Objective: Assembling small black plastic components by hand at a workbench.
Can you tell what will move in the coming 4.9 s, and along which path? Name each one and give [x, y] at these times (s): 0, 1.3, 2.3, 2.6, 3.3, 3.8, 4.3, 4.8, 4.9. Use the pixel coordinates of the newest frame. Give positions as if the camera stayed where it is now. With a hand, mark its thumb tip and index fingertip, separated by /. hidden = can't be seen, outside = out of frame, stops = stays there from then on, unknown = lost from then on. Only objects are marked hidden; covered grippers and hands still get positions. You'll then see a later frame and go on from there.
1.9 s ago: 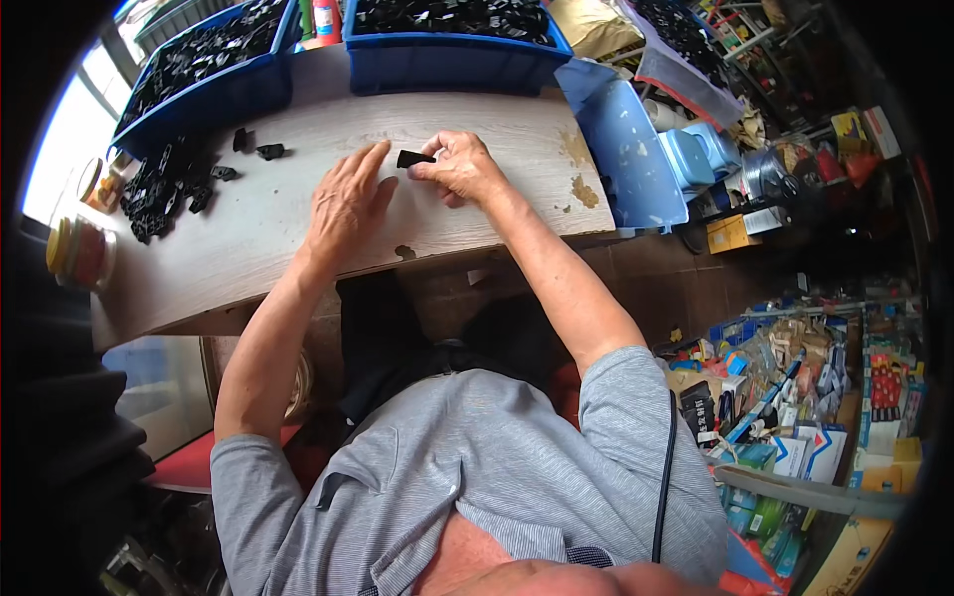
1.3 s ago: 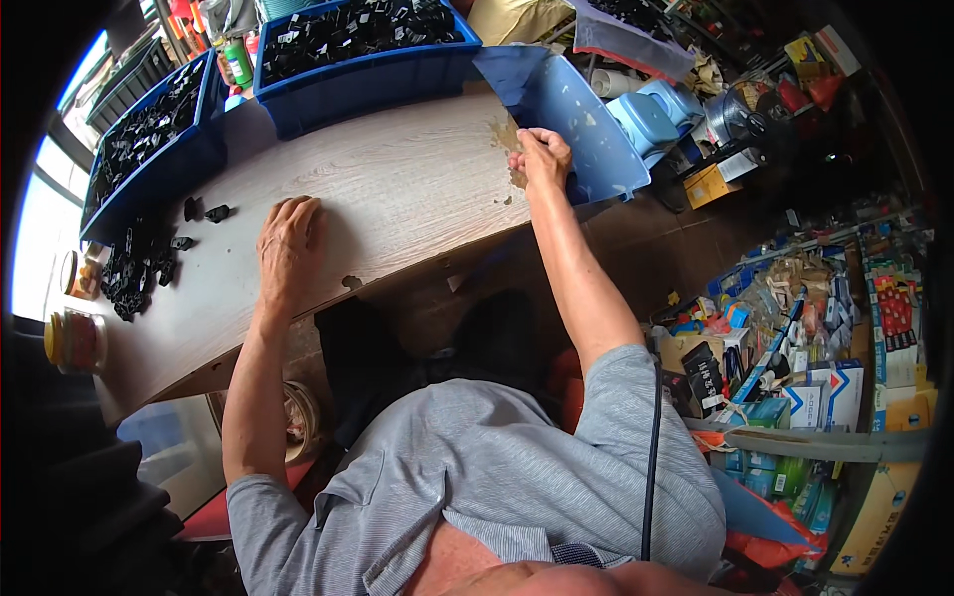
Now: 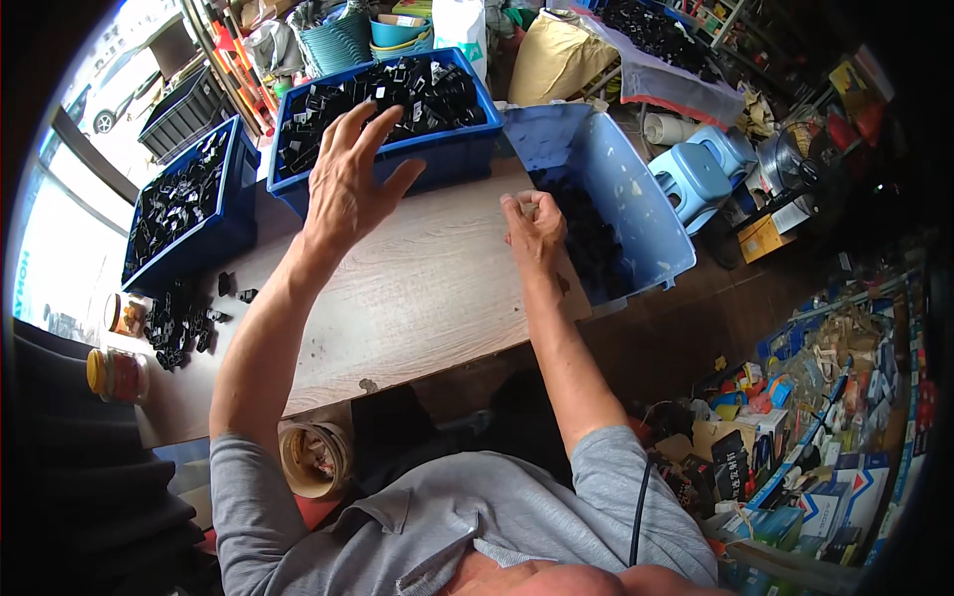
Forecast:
handful of black plastic housings: hidden [438, 83] [409, 48] [386, 91] [392, 210] [362, 229] stops
left hand: [415, 162]/[397, 106] [441, 97]/[439, 67] [422, 53]/[414, 26] [414, 88]/[395, 62] [401, 233]/[402, 201] [366, 225]/[369, 184] [366, 199]/[359, 169] [380, 137]/[353, 107] [381, 133]/[360, 102]
right hand: [505, 199]/[519, 200] [512, 203]/[518, 205] [514, 204]/[520, 205] [516, 203]/[521, 205] [518, 200]/[521, 202] [527, 199]/[529, 201] stops

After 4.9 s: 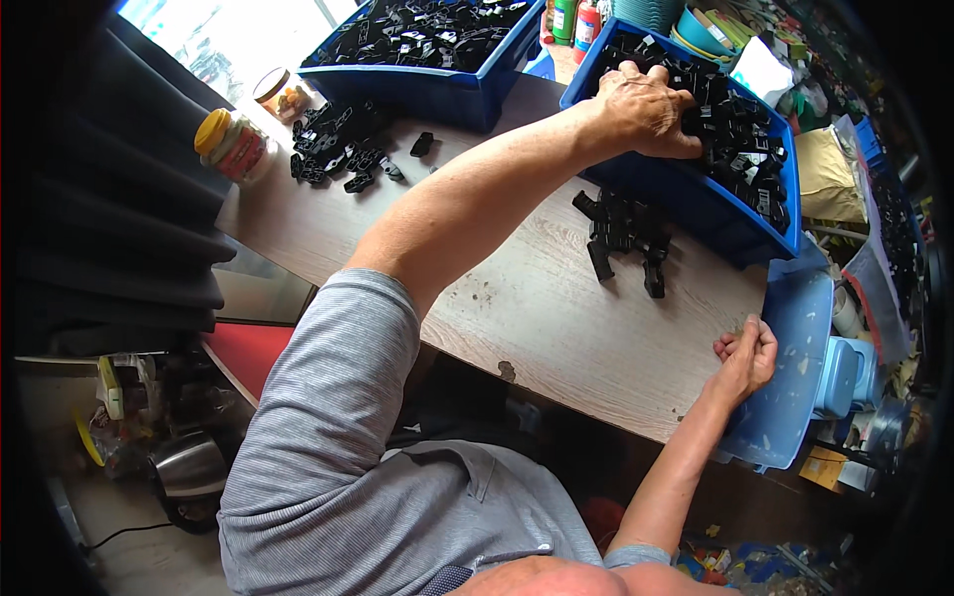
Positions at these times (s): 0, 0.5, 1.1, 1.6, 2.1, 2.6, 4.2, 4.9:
handful of black plastic housings: hidden [684, 120] [685, 127] [691, 124] [686, 93] [612, 209] hidden hidden
left hand: [693, 148]/[688, 98] [692, 150]/[682, 109] [696, 155]/[684, 115] [701, 155]/[686, 115] [728, 129]/[706, 74] [625, 243]/[638, 198] [635, 235]/[648, 175] [673, 112]/[677, 68]

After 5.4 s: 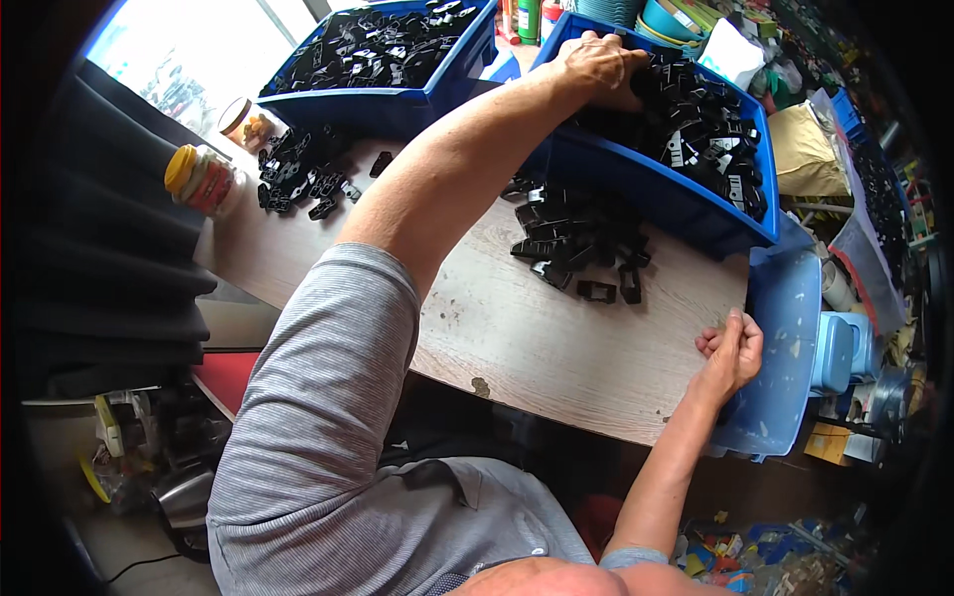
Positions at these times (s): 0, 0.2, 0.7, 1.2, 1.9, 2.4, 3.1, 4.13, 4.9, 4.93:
handful of black plastic housings: hidden hidden [652, 82] [651, 69] [645, 43] [651, 167] [633, 253] hidden hidden hidden
left hand: [640, 103]/[647, 62] [649, 108]/[658, 65] [644, 105]/[652, 75] [656, 92]/[664, 60] [657, 64]/[662, 36] [652, 208]/[688, 189] [644, 294]/[649, 268] [632, 132]/[643, 65] [619, 112]/[636, 66] [620, 113]/[637, 67]

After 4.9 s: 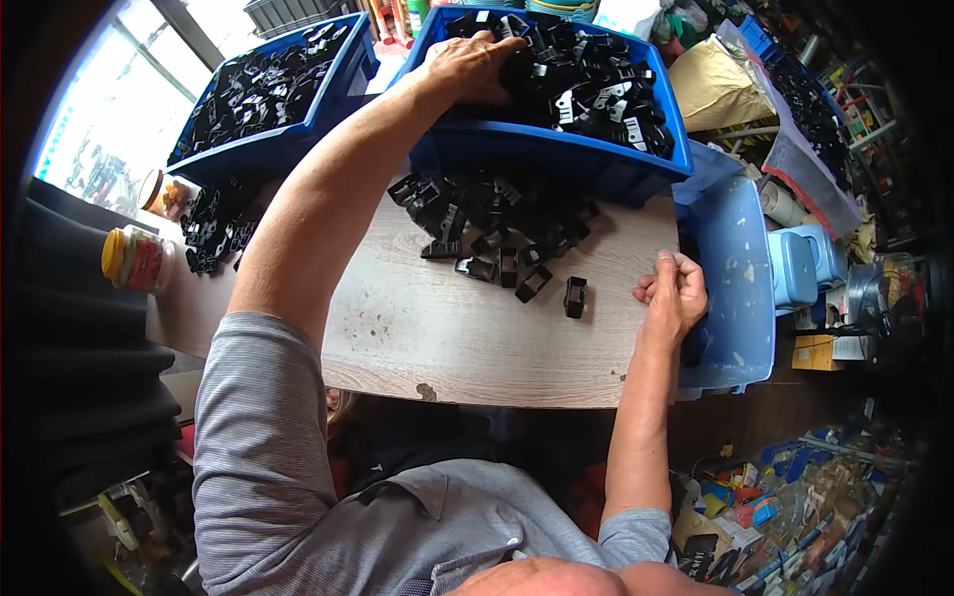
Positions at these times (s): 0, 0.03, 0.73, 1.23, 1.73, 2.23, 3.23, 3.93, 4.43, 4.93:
handful of black plastic housings: hidden hidden [534, 59] [533, 42] [539, 49] [525, 26] [524, 211] hidden hidden hidden
left hand: [512, 91]/[521, 42] [513, 93]/[522, 43] [531, 83]/[530, 56] [541, 66]/[528, 40] [539, 72]/[533, 49] [535, 37]/[519, 26] [534, 205]/[544, 172] [550, 97]/[555, 40] [556, 102]/[559, 68] [544, 90]/[567, 58]

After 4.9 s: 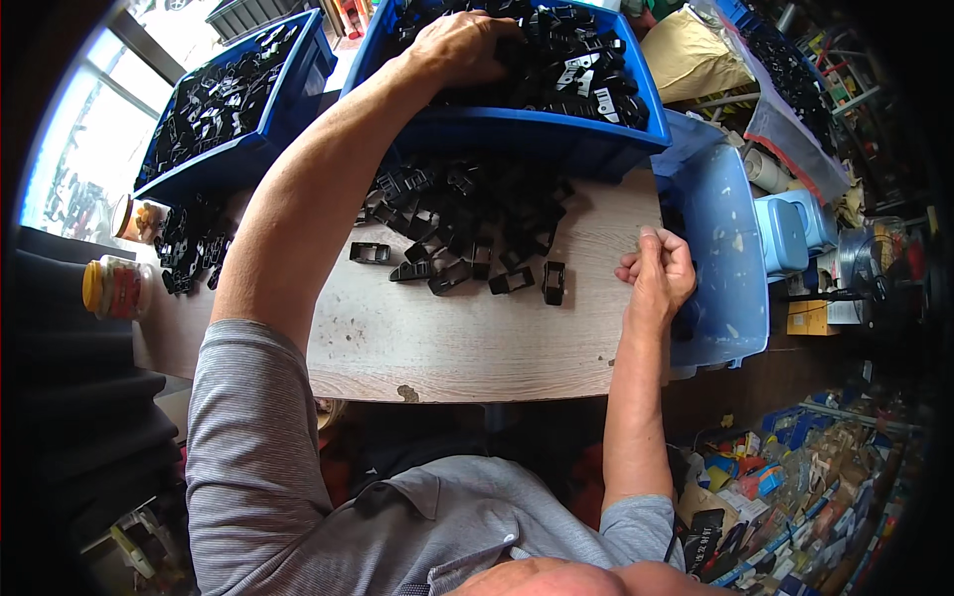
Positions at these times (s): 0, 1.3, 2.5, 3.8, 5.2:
handful of black plastic housings: [507, 51] [466, 212] hidden hidden hidden
small black plastic lever clip: [280, 240] [280, 240] [280, 240] [273, 215] [417, 308]
left hand: [498, 67]/[520, 31] [483, 204]/[499, 163] [445, 292]/[424, 221] [277, 222]/[274, 200] [429, 290]/[432, 266]
right hand: [646, 229]/[646, 233] [642, 228]/[643, 230] [647, 224]/[648, 226] [656, 216]/[658, 217] [438, 316]/[450, 314]

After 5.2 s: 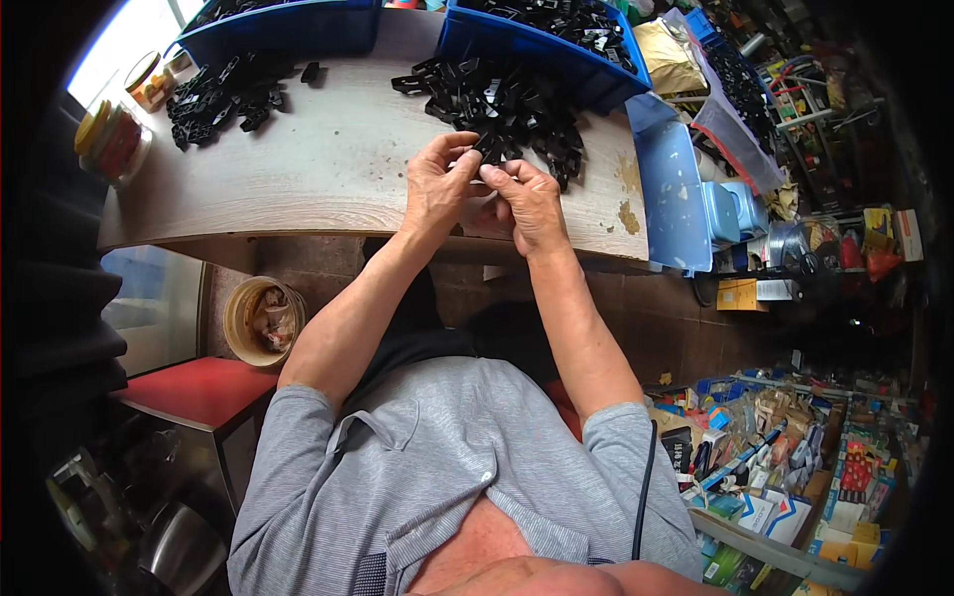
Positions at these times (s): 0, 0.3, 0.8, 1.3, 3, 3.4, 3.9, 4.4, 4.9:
small black plastic lever clip: [475, 155] [471, 161] [440, 150] [462, 177] hidden hidden hidden hidden hidden
small black plastic lever clip: [310, 72] [310, 72] [310, 72] [310, 72] hidden hidden hidden [381, 143] [412, 148]
black rectangular plastic housing: hidden [480, 171] [452, 179] [464, 183] hidden hidden hidden hidden hidden
black rectangular plastic housing: hidden hidden hidden hidden [504, 175] [504, 175] [504, 175] [500, 177] [481, 182]
left hand: [476, 152]/[477, 138] [460, 168]/[472, 150] [433, 165]/[440, 142] [447, 180]/[466, 167] [371, 83]/[383, 65] [328, 103]/[350, 81] [370, 148]/[389, 134] [352, 144]/[391, 124] [404, 160]/[415, 139]
right hand: [485, 169]/[490, 174] [466, 177]/[474, 165] [463, 181]/[472, 167] [466, 197]/[461, 177] [633, 175]/[634, 179] [515, 170]/[524, 174] [503, 182]/[514, 185] [498, 192]/[512, 178] [483, 200]/[494, 191]

